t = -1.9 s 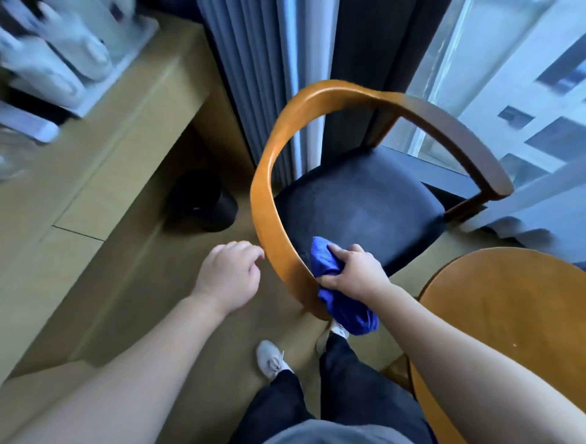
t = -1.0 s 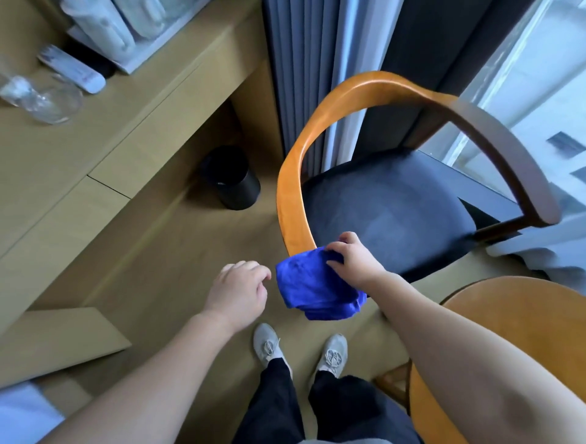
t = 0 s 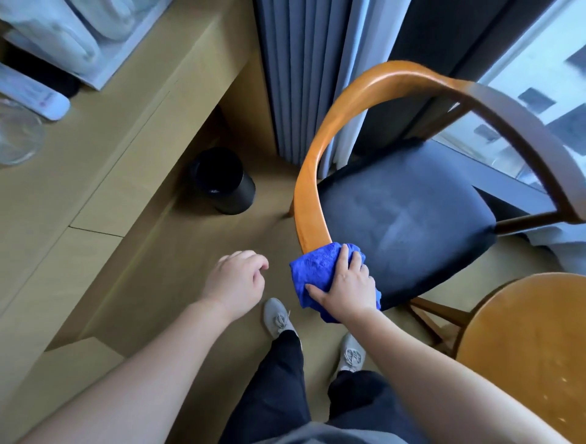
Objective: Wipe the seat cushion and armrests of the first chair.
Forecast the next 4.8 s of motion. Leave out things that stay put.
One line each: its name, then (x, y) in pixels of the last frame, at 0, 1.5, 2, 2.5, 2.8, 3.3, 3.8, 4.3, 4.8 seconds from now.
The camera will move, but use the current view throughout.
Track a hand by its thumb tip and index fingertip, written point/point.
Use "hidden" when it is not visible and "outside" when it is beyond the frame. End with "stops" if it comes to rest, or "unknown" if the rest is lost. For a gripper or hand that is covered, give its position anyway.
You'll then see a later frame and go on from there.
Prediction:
blue cloth: (331, 278) (302, 205) (303, 206) (312, 160) (323, 134) (353, 93) (377, 77) (436, 88) (481, 99)
left hand: (252, 272)/(263, 269) (257, 245)/(266, 238) (263, 224)/(272, 219) (269, 196)/(277, 192) (275, 174)/(282, 170) (303, 140)/(307, 139) (335, 125)/(339, 124) (371, 125)/(374, 128) (400, 134)/(403, 136)
right hand: (306, 283)/(347, 244) (318, 229)/(290, 204) (337, 229)/(277, 209) (321, 172)/(291, 156) (329, 147)/(305, 130) (362, 113)/(339, 79) (376, 98)/(374, 56) (434, 101)/(444, 70) (474, 118)/(493, 86)

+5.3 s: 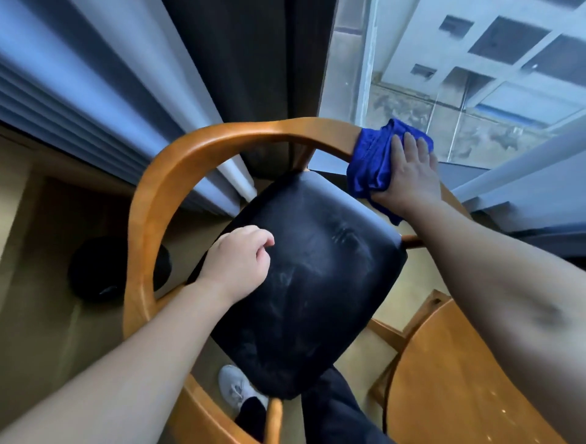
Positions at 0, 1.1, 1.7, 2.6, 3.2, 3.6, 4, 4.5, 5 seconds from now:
blue cloth: (385, 167) (457, 236) (259, 313) (257, 198) (197, 186) (214, 190) (204, 175) (163, 286) (155, 388)
left hand: (259, 246)/(271, 241) (283, 291)/(295, 283) (242, 322)/(248, 291) (142, 283)/(113, 233) (130, 286)/(126, 228) (129, 283)/(125, 226) (129, 284)/(124, 227) (114, 283)/(128, 228) (80, 439)/(100, 365)
right hand: (365, 191)/(399, 134) (468, 262)/(489, 221) (269, 337)/(269, 290) (258, 208)/(276, 199) (177, 214)/(209, 171) (210, 204)/(223, 193) (189, 196)/(214, 168) (172, 315)/(168, 278) (157, 422)/(171, 358)

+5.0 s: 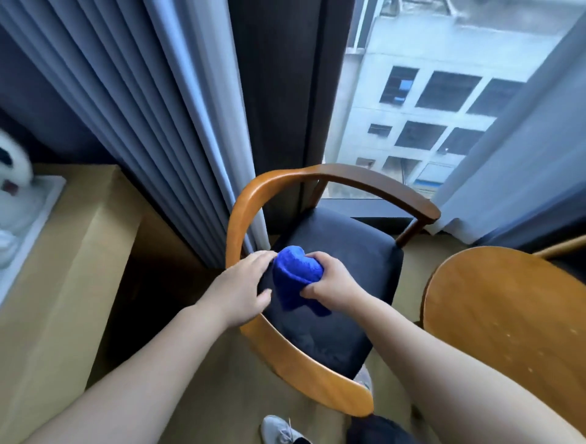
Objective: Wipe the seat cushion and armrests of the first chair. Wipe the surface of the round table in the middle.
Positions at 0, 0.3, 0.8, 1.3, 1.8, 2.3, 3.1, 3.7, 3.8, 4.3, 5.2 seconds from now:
blue cloth: (297, 277) (350, 286) outside outside outside outside outside outside outside outside (584, 335)
left hand: (274, 290)/(280, 248) (349, 322)/(344, 243) outside outside outside outside outside outside/(561, 433) outside/(559, 434) outside/(564, 434) outside/(563, 433)
right hand: (304, 292)/(301, 262) (340, 299)/(340, 262) outside outside outside outside outside outside outside outside (560, 336)/(553, 313)

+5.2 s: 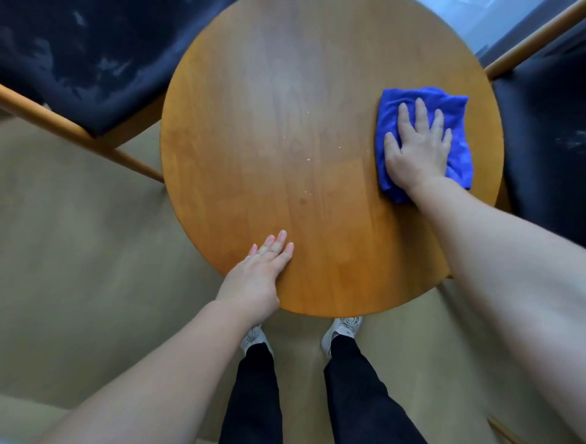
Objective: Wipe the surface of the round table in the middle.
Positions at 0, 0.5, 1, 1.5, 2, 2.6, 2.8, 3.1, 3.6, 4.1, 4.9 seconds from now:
blue cloth: (423, 143) (371, 195) (346, 284) (342, 249) (344, 130) (317, 158) (304, 204) (293, 267) (272, 238) (254, 118) (236, 246)
left hand: (263, 279)/(292, 230) (264, 279)/(293, 231) (241, 272)/(267, 237) (196, 280)/(219, 249) (184, 280)/(210, 253) (172, 285)/(199, 259) (169, 293)/(196, 267) (170, 301)/(192, 271) (155, 298)/(177, 268) (135, 306)/(162, 276) (119, 305)/(147, 274)
right hand: (387, 135)/(402, 107) (335, 203)/(341, 174) (315, 291)/(322, 260) (305, 247)/(320, 206) (308, 121)/(328, 83) (281, 159)/(290, 118) (267, 211)/(275, 171) (256, 275)/(264, 235) (237, 250)/(239, 208) (214, 118)/(224, 75) (200, 260)/(203, 215)

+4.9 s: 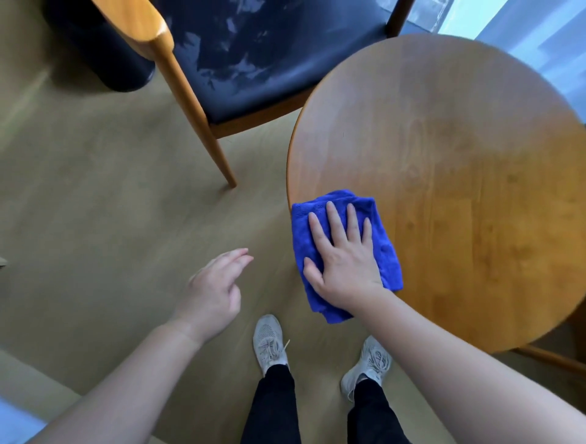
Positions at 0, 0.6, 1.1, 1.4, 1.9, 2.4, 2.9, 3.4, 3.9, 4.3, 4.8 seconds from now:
blue cloth: (344, 254) (331, 173) (354, 101) (378, 97) (411, 108) (391, 76) (525, 154) (525, 148) (455, 72) (502, 86) (583, 179)
left hand: (230, 283)/(250, 260) (230, 231)/(249, 215) (276, 163)/(293, 145) (313, 140)/(328, 131) (344, 143)/(347, 110) (345, 152)/(343, 116) (354, 155)/(348, 115) (400, 154)/(410, 106) (395, 156)/(405, 109) (389, 154)/(402, 111) (421, 170)/(412, 110)
right hand: (307, 259)/(315, 217) (292, 180)/(293, 138) (318, 99)/(322, 63) (346, 90)/(359, 56) (376, 94)/(395, 62) (358, 62)/(375, 31) (496, 134)/(523, 119) (489, 123)/(520, 105) (425, 52)/(444, 25) (477, 60)/(504, 38) (562, 151)/outside

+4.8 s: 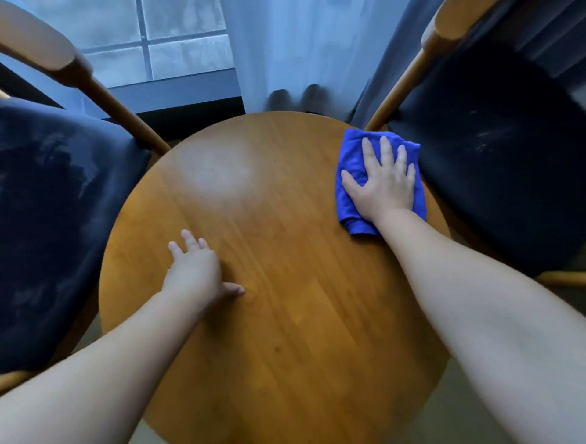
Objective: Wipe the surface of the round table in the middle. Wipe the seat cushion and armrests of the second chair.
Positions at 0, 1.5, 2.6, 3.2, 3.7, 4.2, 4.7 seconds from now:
blue cloth: (379, 181) (436, 263) hidden hidden outside outside (531, 75)
left hand: (244, 288)/(199, 233) (277, 321)/(264, 291) unknown
right hand: (345, 171)/(369, 141) (415, 257)/(445, 226) unknown

